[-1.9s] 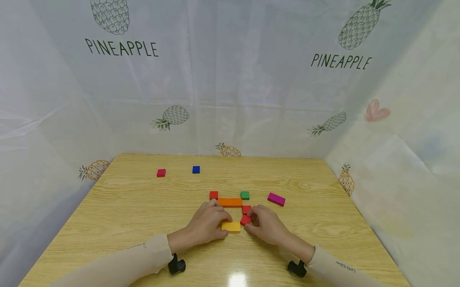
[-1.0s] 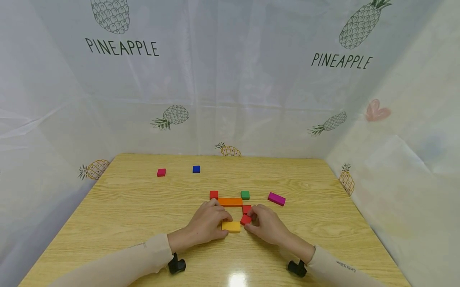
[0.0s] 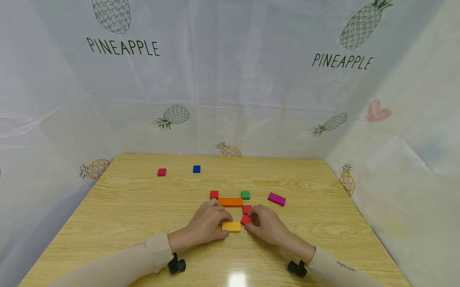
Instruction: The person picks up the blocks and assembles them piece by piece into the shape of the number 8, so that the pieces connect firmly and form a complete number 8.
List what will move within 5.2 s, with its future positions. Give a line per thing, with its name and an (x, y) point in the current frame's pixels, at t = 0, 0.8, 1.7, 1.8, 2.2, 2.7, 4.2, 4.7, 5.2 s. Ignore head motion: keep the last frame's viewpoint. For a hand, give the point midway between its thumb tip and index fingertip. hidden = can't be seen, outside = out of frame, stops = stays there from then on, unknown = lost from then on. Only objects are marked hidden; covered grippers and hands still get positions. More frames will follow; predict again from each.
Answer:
small pink-red square block: (162, 172) (162, 172) (162, 172) (162, 172) (162, 172) (162, 172) (188, 175) (200, 177) (213, 177)
left hand: (231, 231) (210, 191) (165, 171) (162, 171) (158, 172) (159, 173) (187, 177) (201, 180) (214, 180)

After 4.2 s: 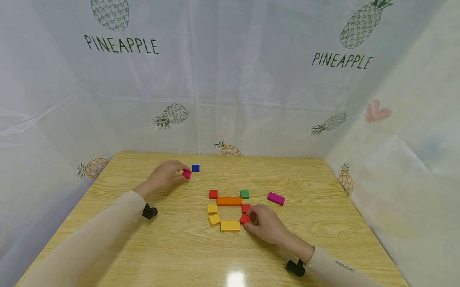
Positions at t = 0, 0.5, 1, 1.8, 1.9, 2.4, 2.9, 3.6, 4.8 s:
small pink-red square block: (187, 174) (199, 176) (212, 176) (230, 181) (232, 181) (236, 183) (239, 184) stops
left hand: (186, 176) (200, 179) (213, 180) (231, 183) (233, 183) (237, 186) (239, 188) stops

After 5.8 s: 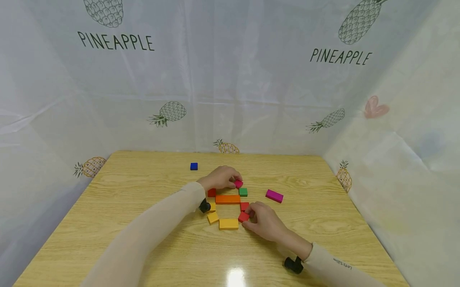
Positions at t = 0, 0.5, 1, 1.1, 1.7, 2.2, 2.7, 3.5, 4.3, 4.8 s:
small blue square block: (194, 167) (194, 167) (194, 167) (194, 167) (194, 167) (194, 166) (197, 168) (212, 178) (216, 182) (216, 183)
left hand: (240, 187) (239, 180) (211, 164) (204, 163) (192, 165) (194, 167) (197, 168) (213, 178) (216, 183) (216, 184)

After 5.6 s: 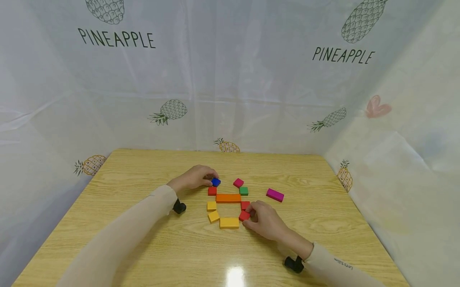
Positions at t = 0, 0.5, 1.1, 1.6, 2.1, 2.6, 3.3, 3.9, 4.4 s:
magenta rectangular block: (275, 195) (275, 195) (275, 195) (275, 195) (275, 195) (275, 195) (274, 195) (273, 192) (249, 174)
right hand: (247, 222) (247, 222) (246, 222) (246, 222) (256, 210) (275, 196) (280, 199) (278, 195) (252, 178)

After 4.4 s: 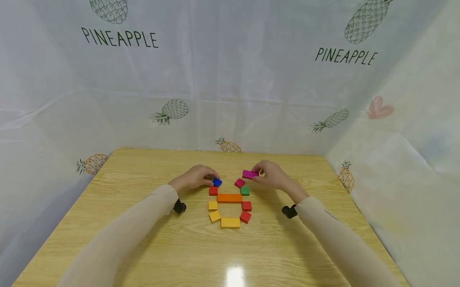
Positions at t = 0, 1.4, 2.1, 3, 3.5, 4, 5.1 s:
magenta rectangular block: (250, 175) (228, 178) stops
right hand: (254, 179) (231, 179) stops

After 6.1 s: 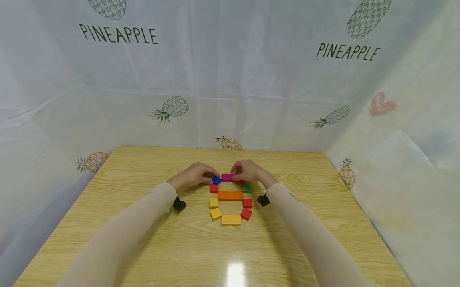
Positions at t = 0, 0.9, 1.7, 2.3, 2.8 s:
right hand: (233, 177) (243, 181) stops

